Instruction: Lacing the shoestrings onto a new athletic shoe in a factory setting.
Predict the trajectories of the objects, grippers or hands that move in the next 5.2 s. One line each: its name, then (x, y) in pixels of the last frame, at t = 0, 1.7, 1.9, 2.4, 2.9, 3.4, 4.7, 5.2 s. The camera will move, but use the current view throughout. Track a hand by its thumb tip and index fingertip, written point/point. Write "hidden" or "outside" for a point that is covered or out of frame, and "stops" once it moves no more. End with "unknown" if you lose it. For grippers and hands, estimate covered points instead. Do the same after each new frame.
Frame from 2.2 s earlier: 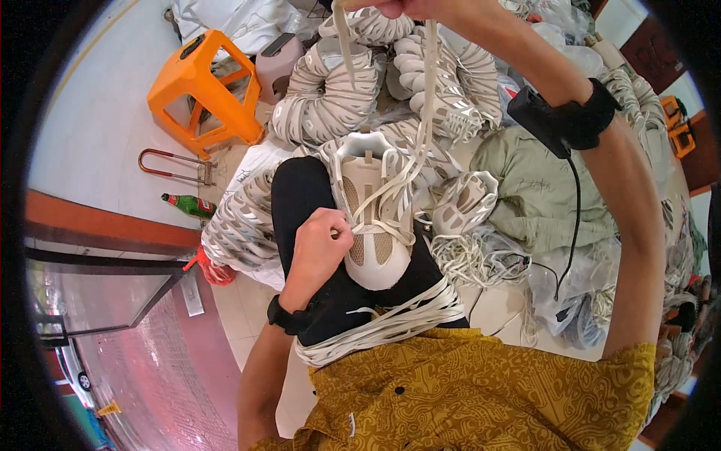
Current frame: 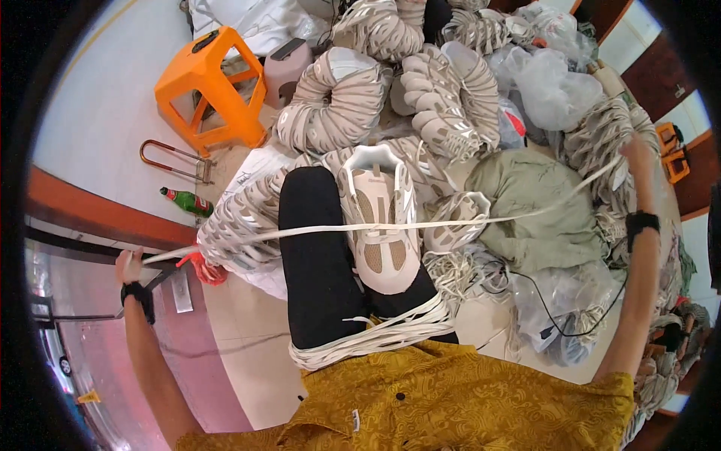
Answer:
beige and white sneaker: (381, 220) (381, 220) (381, 220) (381, 220) (381, 220) (381, 220) (367, 223) (366, 226)
flat cream shoelace: (383, 227) (378, 227) (381, 225) (369, 246) (414, 205) (359, 230) (365, 243) (374, 240)
left hand: (146, 243)/(139, 257) (329, 211)/(335, 204) (269, 194)/(275, 188) unknown
right hand: (625, 146)/(630, 139) (455, 186)/(455, 188) (497, 163)/(492, 160) (683, 202)/(680, 197) (682, 192)/(680, 186) (378, 219)/(374, 220) (381, 239)/(379, 237) (391, 240)/(391, 238)

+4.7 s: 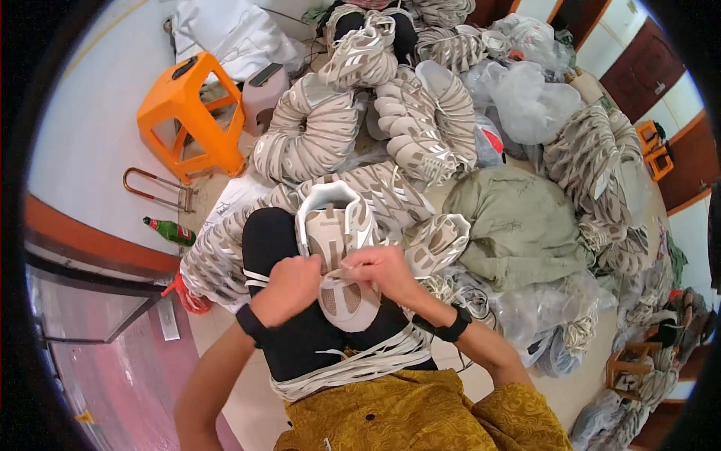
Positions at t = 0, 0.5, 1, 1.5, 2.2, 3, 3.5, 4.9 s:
beige and white sneaker: (339, 255) (339, 257) (340, 259) (338, 255) (336, 258) (349, 255) (355, 259) (344, 252)
flat cream shoelace: (336, 277) (344, 274) (351, 273) (355, 272) (357, 275) (328, 269) (342, 255) (338, 261)
left hand: (318, 272)/(311, 271) (322, 272)/(322, 272) (341, 250)/(337, 250) (347, 254)/(345, 258) (350, 260)/(346, 262) (322, 240)/(324, 236) (129, 234)/(131, 239) (305, 287)/(311, 283)
right hand: (351, 274)/(348, 271) (361, 274)/(361, 271) (370, 269)/(371, 267) (364, 268)/(369, 267) (365, 262)/(363, 247) (328, 270)/(336, 264) (555, 147)/(547, 143) (365, 243)/(369, 241)

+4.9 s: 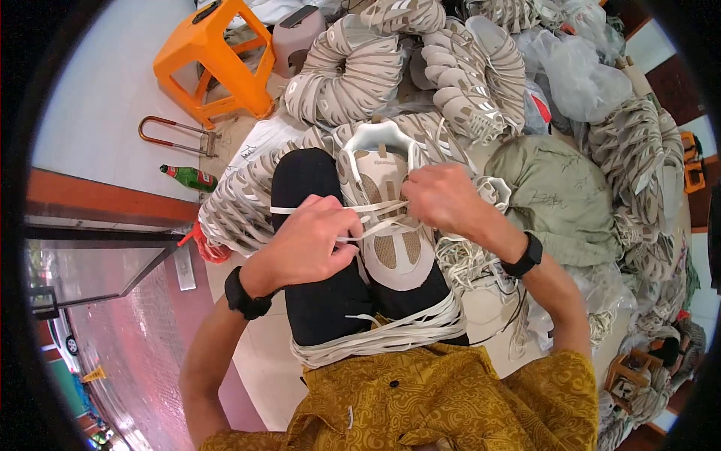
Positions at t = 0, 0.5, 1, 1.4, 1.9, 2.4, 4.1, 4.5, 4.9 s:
flat cream shoelace: (383, 216) (390, 209) (389, 207) (389, 205) (385, 209) (369, 217) (381, 209) (383, 214) (359, 212)
left hand: (343, 244)/(350, 240) (359, 211)/(359, 209) (342, 217)/(344, 206) (268, 180)/(271, 179) (269, 172)/(266, 175) (197, 189)/(194, 191) (115, 211)/(118, 200) (118, 266)/(115, 258) (66, 304)/(61, 295)
right hand: (415, 198)/(419, 196) (454, 176)/(462, 174) (498, 163)/(504, 164) (485, 161)/(490, 162) (409, 247)/(414, 237) (426, 206)/(424, 198) (506, 150)/(493, 138) (628, 155)/(623, 150) (705, 228)/(709, 214)

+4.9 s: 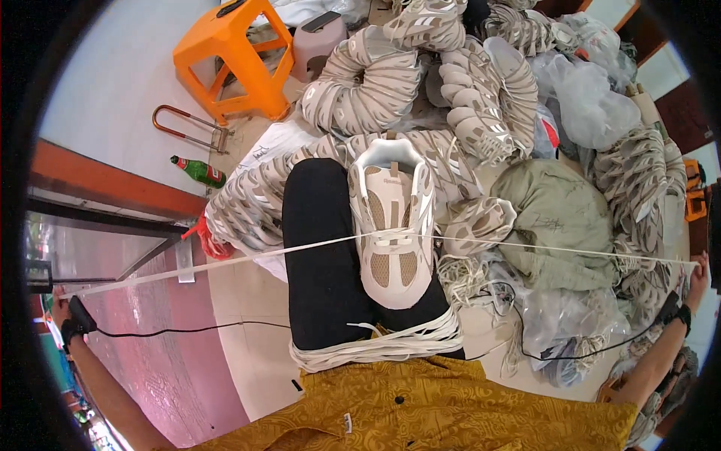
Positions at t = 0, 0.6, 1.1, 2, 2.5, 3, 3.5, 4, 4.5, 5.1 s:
flat cream shoelace: (393, 235) (380, 228) (372, 237) (401, 234) (400, 236) (391, 227) (393, 219) (394, 212) (395, 218) (391, 219)
left hand: (63, 283)/(59, 273) (353, 211)/(352, 208) (361, 221)/(359, 221) (394, 218)/(392, 220) (401, 215)/(402, 217) (347, 204)/(351, 210) (204, 176)/(222, 150) (110, 207)/(106, 204) (365, 227)/(378, 214) (364, 229)/(366, 227)
right hand: (702, 258)/(707, 244) (400, 215)/(393, 210) (382, 229)/(378, 222) (419, 222)/(419, 219) (420, 226)/(421, 220) (419, 225)/(409, 196) (536, 162)/(527, 158) (647, 182)/(643, 181) (470, 200)/(460, 198) (415, 214)/(418, 213)

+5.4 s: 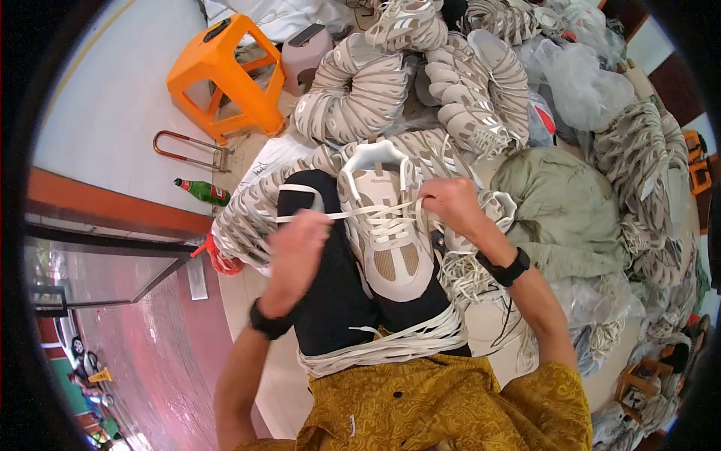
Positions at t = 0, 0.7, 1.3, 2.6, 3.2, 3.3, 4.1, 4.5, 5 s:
beige and white sneaker: (386, 221) (386, 221) (386, 221) (381, 227) (378, 228) (379, 228) (375, 232) (383, 226) (388, 225)
flat cream shoelace: (388, 214) (383, 218) (381, 221) (378, 233) (391, 232) (394, 232) (384, 229) (362, 230) (381, 211)
left hand: (324, 232)/(325, 226) (111, 260)/(113, 256) (144, 215)/(149, 206) (351, 221)/(346, 215) (381, 210)/(378, 210) (386, 207)/(384, 207) (348, 207)/(343, 219) (272, 175)/(297, 171) (178, 203)/(183, 199)
right hand: (426, 198)/(427, 198) (653, 179)/(649, 178) (607, 160)/(601, 154) (414, 212)/(414, 214) (409, 216)/(411, 214) (406, 216)/(410, 214) (408, 216)/(394, 195) (388, 220)/(384, 214) (590, 134)/(583, 131)

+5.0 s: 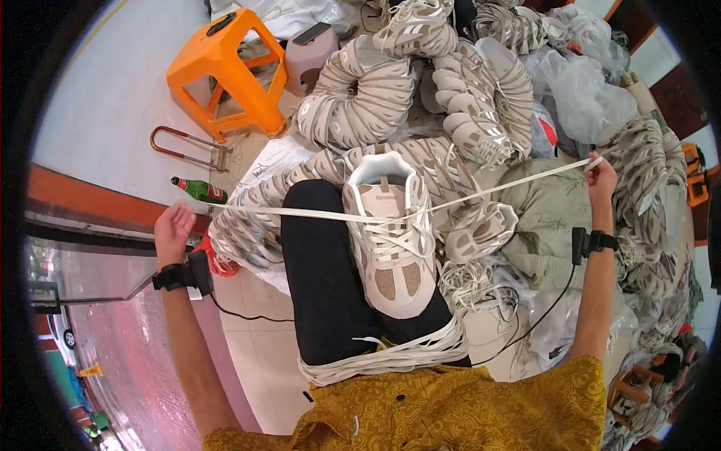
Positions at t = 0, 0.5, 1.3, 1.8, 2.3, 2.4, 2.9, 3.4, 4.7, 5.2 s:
left hand: (176, 205)/(181, 201) (363, 231)/(368, 226) (345, 227)/(346, 219) (253, 192)/(251, 195) (283, 191)/(290, 189) (285, 185)/(295, 178) (316, 200)/(316, 187) (373, 238)/(372, 233) (379, 232)/(382, 228) (365, 215)/(365, 208)
right hand: (595, 152)/(588, 149) (534, 149)/(530, 154) (583, 154)/(578, 157) (599, 166)/(594, 167) (545, 173)/(536, 168) (487, 202)/(476, 194) (413, 226)/(413, 223) (397, 234)/(404, 232) (416, 241)/(402, 233) (422, 230)/(420, 223)

